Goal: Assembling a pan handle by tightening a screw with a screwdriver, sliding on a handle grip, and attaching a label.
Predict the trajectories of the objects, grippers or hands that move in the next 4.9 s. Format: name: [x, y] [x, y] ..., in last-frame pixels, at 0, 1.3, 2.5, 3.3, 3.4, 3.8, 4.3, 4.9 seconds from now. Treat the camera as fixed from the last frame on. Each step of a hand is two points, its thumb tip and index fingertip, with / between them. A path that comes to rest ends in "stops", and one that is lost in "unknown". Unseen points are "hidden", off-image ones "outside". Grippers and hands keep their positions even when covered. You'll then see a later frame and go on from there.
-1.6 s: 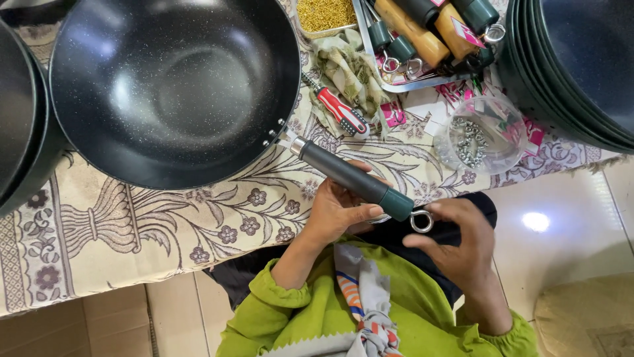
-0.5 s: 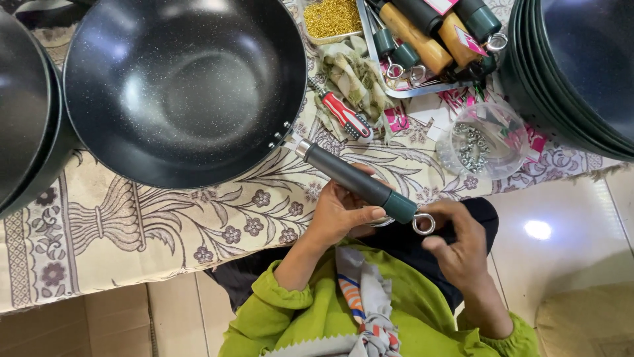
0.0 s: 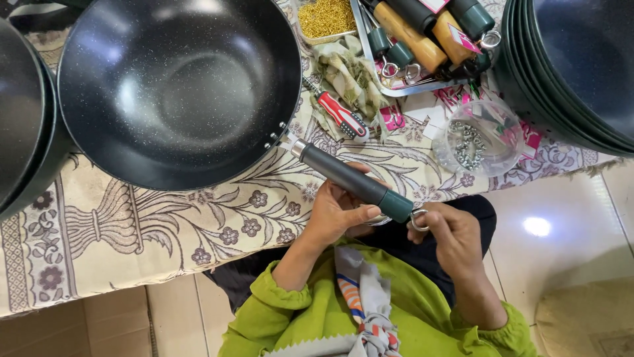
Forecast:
right hand: [426, 212]/[413, 230] [403, 233]/[420, 205] [403, 232]/[422, 207] [422, 208]/[409, 224] [425, 201]/[409, 231] [402, 230]/[417, 206] [398, 232]/[419, 203] [399, 243]/[417, 201]

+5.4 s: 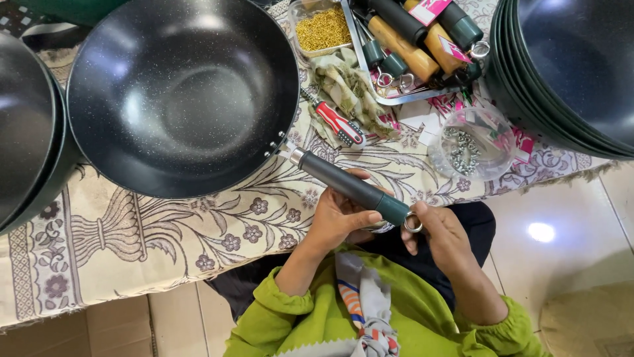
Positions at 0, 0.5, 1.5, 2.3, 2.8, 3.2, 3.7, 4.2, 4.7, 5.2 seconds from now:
crumpled pale green rag: [347, 91] [347, 91] [347, 91] [347, 91] [347, 91] [347, 91] [332, 81] [323, 83] [338, 88] [338, 88]
left hand: [384, 219]/[371, 174] [383, 219]/[369, 174] [381, 219]/[367, 176] [384, 220]/[370, 175] [383, 219]/[371, 175] [378, 222]/[367, 176] [370, 221]/[365, 177] stops
right hand: [421, 203]/[406, 238] [408, 220]/[408, 228] [419, 206]/[404, 243] [395, 233]/[411, 210] [403, 224]/[405, 229] [411, 186]/[411, 179] [354, 99]/[346, 60] [331, 97]/[318, 76] [390, 121]/[388, 119] [378, 140]/[378, 127]

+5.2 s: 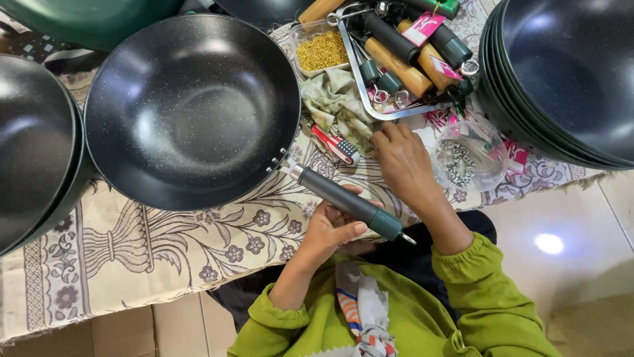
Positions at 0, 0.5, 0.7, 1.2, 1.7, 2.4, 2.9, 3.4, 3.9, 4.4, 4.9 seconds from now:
pink and white paper tag: hidden hidden hidden hidden hidden [409, 160] [360, 168] [281, 37] stops
short gold bead chain: hidden hidden hidden hidden hidden hidden hidden hidden hidden [321, 31] [322, 15]
left hand: [368, 227]/[362, 191] [366, 228]/[362, 192] [365, 228]/[360, 191] [366, 228]/[360, 192] [362, 230]/[361, 194] [327, 225]/[321, 194] [350, 171]/[346, 165] [267, 21]/[271, 28] [274, 22]/[272, 20] [272, 23]/[271, 22] [263, 29]/[268, 30]
right hand: [376, 153]/[376, 141] [378, 153]/[374, 138] [379, 155]/[375, 139] [381, 158]/[376, 136] [392, 149]/[400, 147] [423, 172]/[429, 150] [379, 185]/[382, 169] [360, 62]/[359, 57] [328, 52]/[333, 43] [322, 30]/[321, 27] [324, 9]/[324, 13]

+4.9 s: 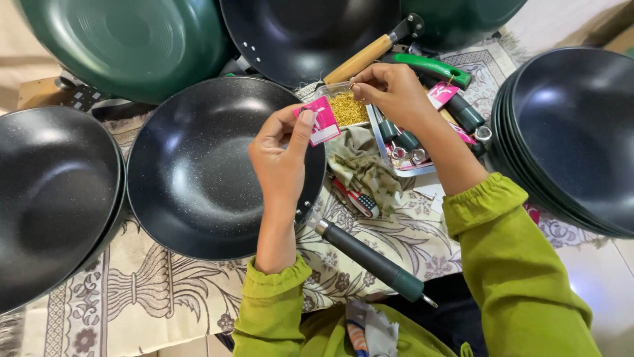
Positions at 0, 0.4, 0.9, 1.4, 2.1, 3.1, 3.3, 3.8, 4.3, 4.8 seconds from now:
black speckled wok with grey and green handle: [226, 169] [226, 169] [226, 169] [230, 172] [227, 189] stops
pink and white paper tag: [320, 121] [340, 231] [370, 323] [397, 275] [358, 270] [358, 263] stops
short gold bead chain: [352, 91] [408, 176] outside [434, 300] [370, 284] [384, 275] [383, 283] [376, 273] [372, 277] [381, 265]
left hand: [307, 115]/[309, 112] [322, 232]/[330, 225] [362, 313]/[368, 297] [392, 266]/[393, 251] [373, 296]/[361, 260] [369, 282]/[367, 277] [374, 286]/[371, 281] [378, 283]/[373, 274] [373, 279]/[369, 275] [355, 264]/[343, 251]
right hand: [354, 87]/[353, 89] [413, 177]/[406, 170] outside [436, 294]/[430, 286] [373, 279]/[369, 275] [397, 271]/[397, 268] [401, 272]/[402, 269] [376, 271]/[379, 267] [374, 273]/[374, 271] [384, 264]/[383, 259]

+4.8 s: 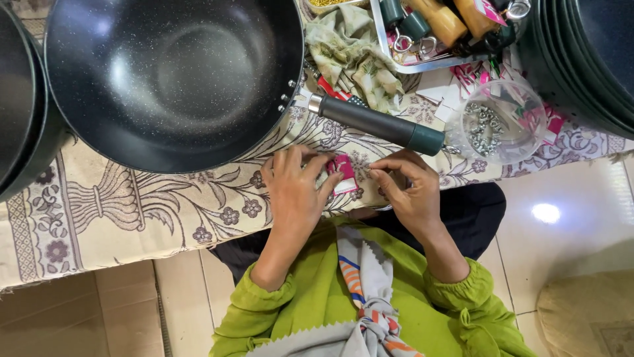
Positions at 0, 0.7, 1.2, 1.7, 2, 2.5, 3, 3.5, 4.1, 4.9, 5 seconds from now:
pink and white paper tag: [342, 174] [360, 199] [367, 212] [366, 213] [365, 212] [366, 213] [365, 210] [364, 196] [363, 190] [362, 185] [361, 184]
short gold bead chain: [369, 174] [363, 183] [362, 196] [360, 197] [360, 197] [361, 196] [361, 195] [367, 192] [366, 188] [366, 183] [364, 183]
left hand: [341, 173]/[327, 160] [357, 194]/[352, 182] [366, 204]/[359, 187] [365, 203]/[359, 187] [365, 203]/[360, 187] [364, 203]/[358, 187] [361, 201]/[356, 186] [360, 197]/[360, 193] [361, 186]/[359, 186] [358, 183]/[359, 180] [355, 180]/[356, 177]
right hand: [372, 172]/[372, 167] [373, 180]/[371, 176] [371, 197]/[367, 196] [369, 199]/[365, 197] [368, 199]/[365, 197] [368, 202]/[365, 199] [371, 200]/[364, 199] [373, 197]/[367, 188] [367, 200]/[366, 183] [366, 192]/[364, 177] [365, 193]/[362, 176]

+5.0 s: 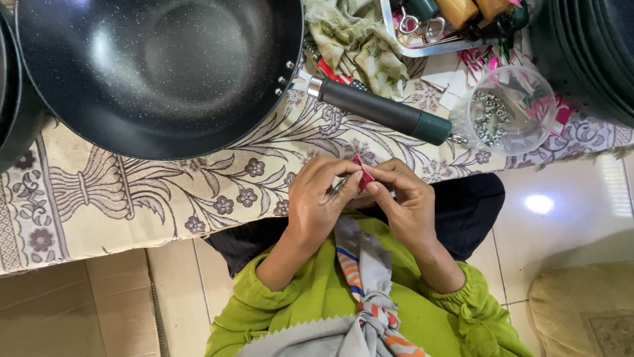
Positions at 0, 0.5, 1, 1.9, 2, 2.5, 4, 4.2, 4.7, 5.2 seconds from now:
pink and white paper tag: [363, 174] [360, 175] [360, 176] [361, 178] [357, 183] [355, 180] [436, 170] [433, 171] [424, 178] [419, 177]
short gold bead chain: [366, 173] [358, 171] [358, 172] [350, 172] [355, 181] [356, 175] [457, 148] [457, 150] [447, 151] [445, 150]
left hand: [357, 170]/[358, 166] [354, 172]/[353, 170] [353, 174]/[353, 174] [327, 164]/[332, 165] [317, 157]/[320, 157] [362, 181]/[360, 157] [457, 149]/[450, 143] [455, 148]/[448, 145] [434, 155]/[433, 158] [429, 158]/[427, 159]
right hand: [366, 183]/[364, 166] [363, 186]/[362, 168] [364, 182]/[362, 173] [378, 175]/[376, 171] [370, 180]/[369, 176] [366, 181]/[367, 171] [476, 142]/[472, 139] [475, 142]/[472, 140] [464, 148]/[462, 140] [469, 143]/[461, 143]

